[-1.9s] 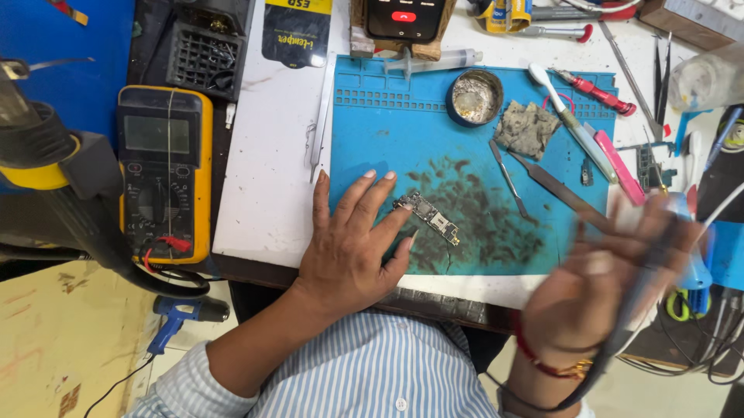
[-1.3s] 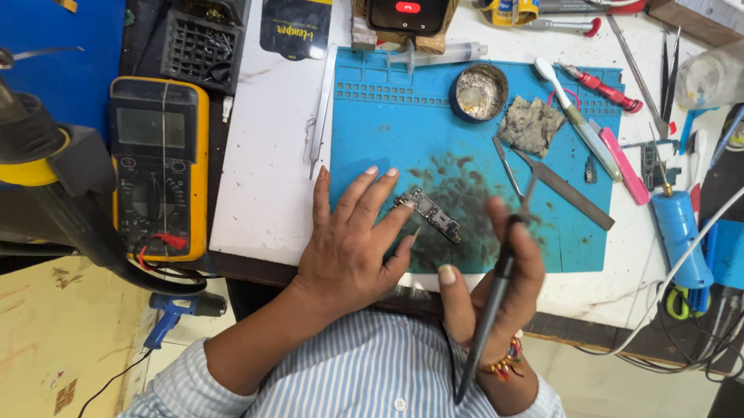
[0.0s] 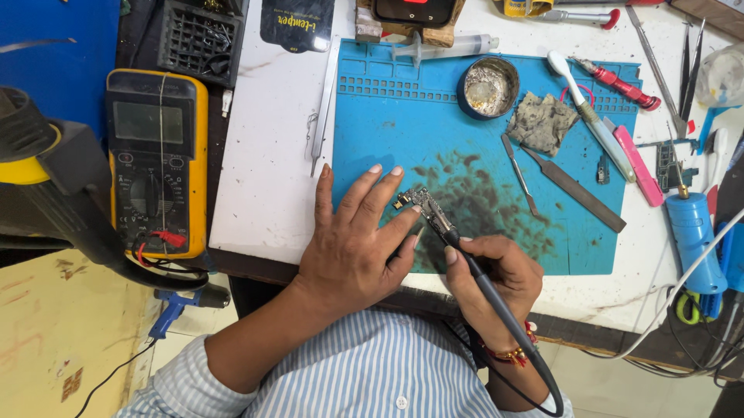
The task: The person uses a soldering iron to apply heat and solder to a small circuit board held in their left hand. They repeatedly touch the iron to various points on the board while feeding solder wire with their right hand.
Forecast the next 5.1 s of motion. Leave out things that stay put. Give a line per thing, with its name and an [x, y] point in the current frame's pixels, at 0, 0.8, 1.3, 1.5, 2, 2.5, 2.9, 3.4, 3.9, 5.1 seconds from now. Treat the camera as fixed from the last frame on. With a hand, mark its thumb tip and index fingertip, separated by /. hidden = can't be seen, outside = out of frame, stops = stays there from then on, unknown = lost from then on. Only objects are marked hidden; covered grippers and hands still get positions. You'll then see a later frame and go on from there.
black soldering iron: [479, 279] [478, 280] [483, 279] [482, 279] [532, 300] outside [497, 291] [465, 296] [556, 285] [481, 292]
left hand: [414, 242]/[411, 211] [415, 243]/[411, 211] [414, 244]/[412, 212] [414, 245]/[411, 211] [415, 249]/[413, 216] [418, 249]/[415, 216] [420, 245]/[418, 212] [417, 250]/[417, 205] [425, 258]/[419, 205] [412, 247]/[409, 213]
right hand: [453, 250]/[465, 243] [452, 250]/[463, 243] [459, 250]/[472, 240] [457, 250]/[469, 240] [510, 285]/[531, 241] [727, 335]/outside [464, 257]/[519, 220] [435, 271]/[463, 241] [521, 261]/[582, 221] [457, 263]/[468, 256]

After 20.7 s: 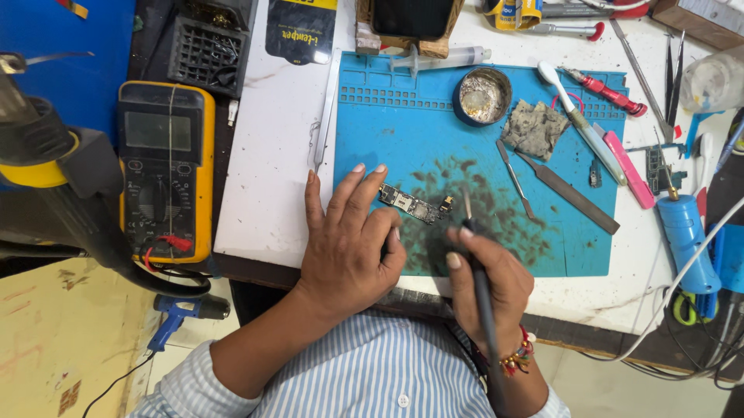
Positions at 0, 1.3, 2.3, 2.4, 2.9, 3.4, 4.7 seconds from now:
left hand: [393, 235]/[387, 225] [408, 247]/[397, 214] stops
right hand: [454, 253]/[466, 230] [460, 261]/[468, 250] [440, 260]/[453, 251] [440, 260]/[452, 251] [442, 257]/[453, 246] stops

